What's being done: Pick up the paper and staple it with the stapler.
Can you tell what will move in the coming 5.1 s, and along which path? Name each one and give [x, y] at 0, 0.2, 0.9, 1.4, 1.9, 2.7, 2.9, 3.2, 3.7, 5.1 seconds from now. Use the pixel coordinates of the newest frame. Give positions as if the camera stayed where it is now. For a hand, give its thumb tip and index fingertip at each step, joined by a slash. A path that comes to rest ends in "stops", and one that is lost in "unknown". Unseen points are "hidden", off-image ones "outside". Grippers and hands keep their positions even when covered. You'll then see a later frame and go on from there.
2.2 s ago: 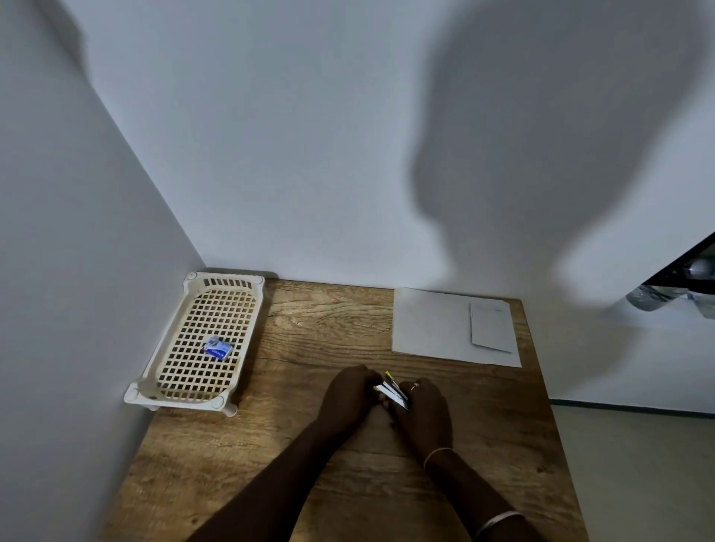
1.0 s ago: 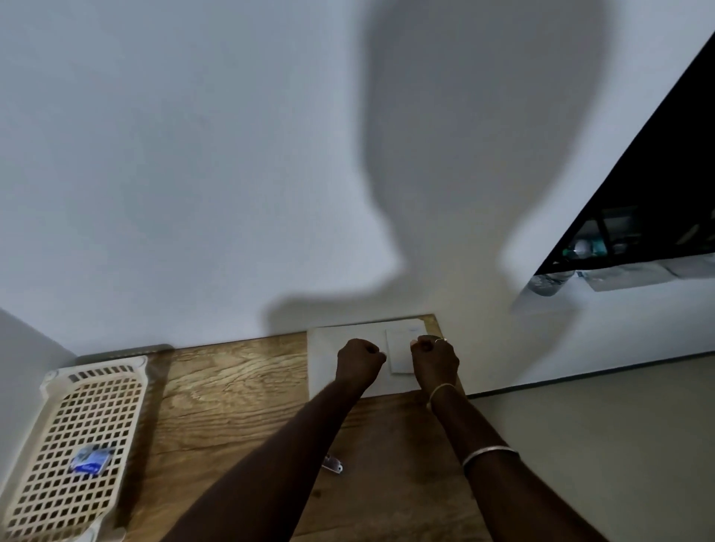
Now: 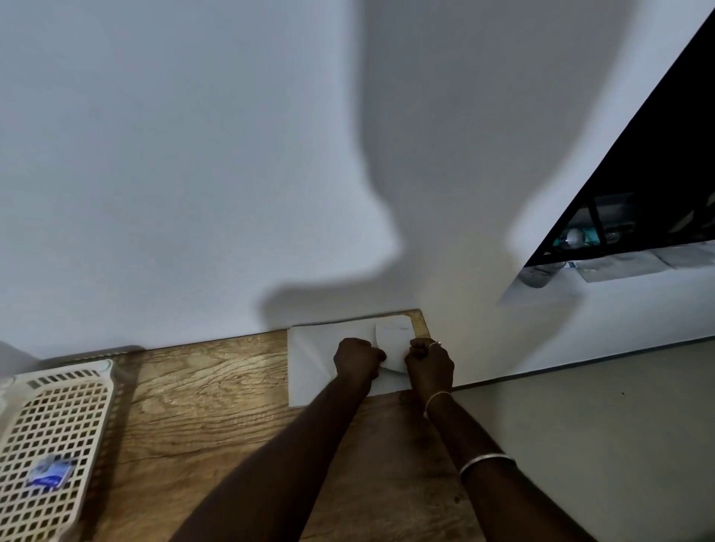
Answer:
small metal stapler with yellow tips: [299, 464] [299, 464] [299, 464] [299, 464] [280, 451] [278, 446] [265, 427] [197, 386] [158, 362] [161, 349]
small folded white paper: [394, 345] [391, 340] [223, 281] [134, 285] [123, 305] [151, 319] [144, 310] [124, 292] [131, 271] [137, 271]
left hand: [385, 362]/[377, 360] [377, 354]/[366, 342] [208, 314]/[212, 306] [132, 324]/[146, 321] [129, 338]/[136, 333] [145, 350]/[156, 348] [134, 342]/[144, 337] [130, 325]/[84, 365] [121, 309]/[110, 333] [137, 312]/[115, 327]
right hand: [411, 357]/[410, 346] [398, 352]/[411, 343] [253, 306]/[263, 300] [205, 298]/[206, 308] [265, 467]/[286, 448] [266, 455]/[282, 459] [252, 422]/[257, 424] [193, 371]/[180, 374] [159, 344]/[136, 344] [141, 332]/[134, 337]

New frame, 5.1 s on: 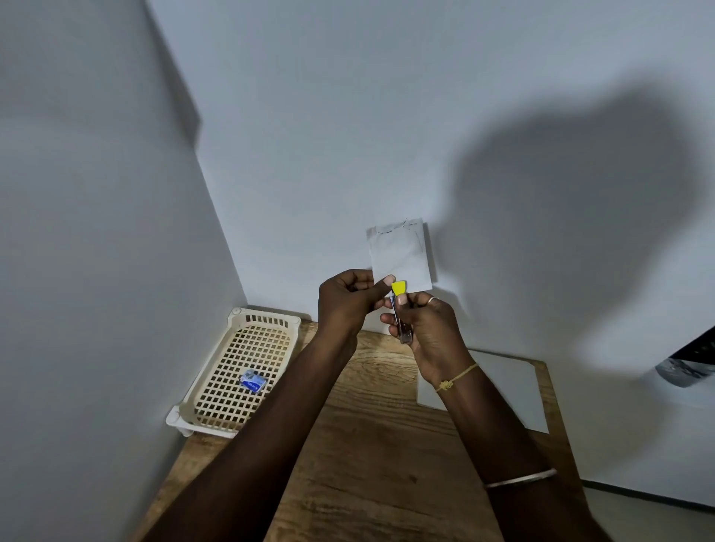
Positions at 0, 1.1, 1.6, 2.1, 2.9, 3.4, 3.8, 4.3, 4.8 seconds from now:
small metal stapler with yellow tips: [402, 311] [410, 324] [412, 314] [416, 311] [424, 313] [429, 319] [422, 325] [446, 334] [443, 341]
small folded white paper: [399, 257] [405, 266] [406, 265] [408, 263] [418, 270] [415, 276] [411, 275] [400, 280] [407, 299]
left hand: [391, 283]/[377, 288] [413, 287]/[408, 311] [398, 283]/[398, 308] [400, 283]/[393, 309] [406, 288]/[395, 314] [405, 294]/[404, 319] [404, 293]/[390, 321] [392, 300]/[375, 319] [401, 316]/[397, 313]
right hand: [394, 296]/[387, 297] [400, 306]/[396, 310] [398, 303]/[396, 303] [394, 304]/[410, 305] [404, 306]/[413, 311] [414, 313]/[418, 315] [402, 319]/[418, 321] [420, 322]/[428, 330] [422, 318]/[427, 326]

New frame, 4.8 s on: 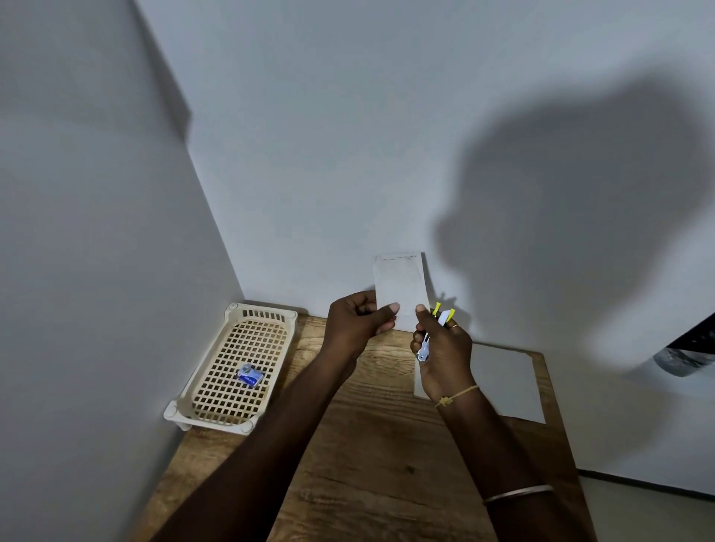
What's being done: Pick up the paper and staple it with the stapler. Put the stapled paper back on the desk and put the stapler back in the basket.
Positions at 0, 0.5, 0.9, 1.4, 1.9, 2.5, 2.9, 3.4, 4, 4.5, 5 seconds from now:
small metal stapler with yellow tips: [433, 331] [425, 347] [410, 373] [412, 378] [417, 378] [397, 378] [366, 375] [295, 345] [252, 328] [252, 338] [252, 342]
small folded white paper: [401, 291] [395, 301] [384, 344] [386, 358] stops
left hand: [395, 307]/[391, 304] [385, 323]/[376, 315] [373, 358]/[367, 355] [377, 372]/[368, 367] [378, 371]/[367, 366] [387, 372]/[389, 369] [355, 362]/[356, 357] [286, 345]/[292, 336] [247, 328]/[253, 324] [242, 339]/[247, 331] [236, 345]/[243, 332]
right hand: [416, 310]/[421, 317] [406, 327]/[411, 334] [391, 365]/[395, 375] [395, 377]/[397, 387] [407, 372]/[413, 380] [390, 381]/[396, 376] [359, 370]/[358, 363] [298, 354]/[296, 348] [265, 336]/[254, 328] [259, 336]/[255, 334] [265, 343]/[260, 338]

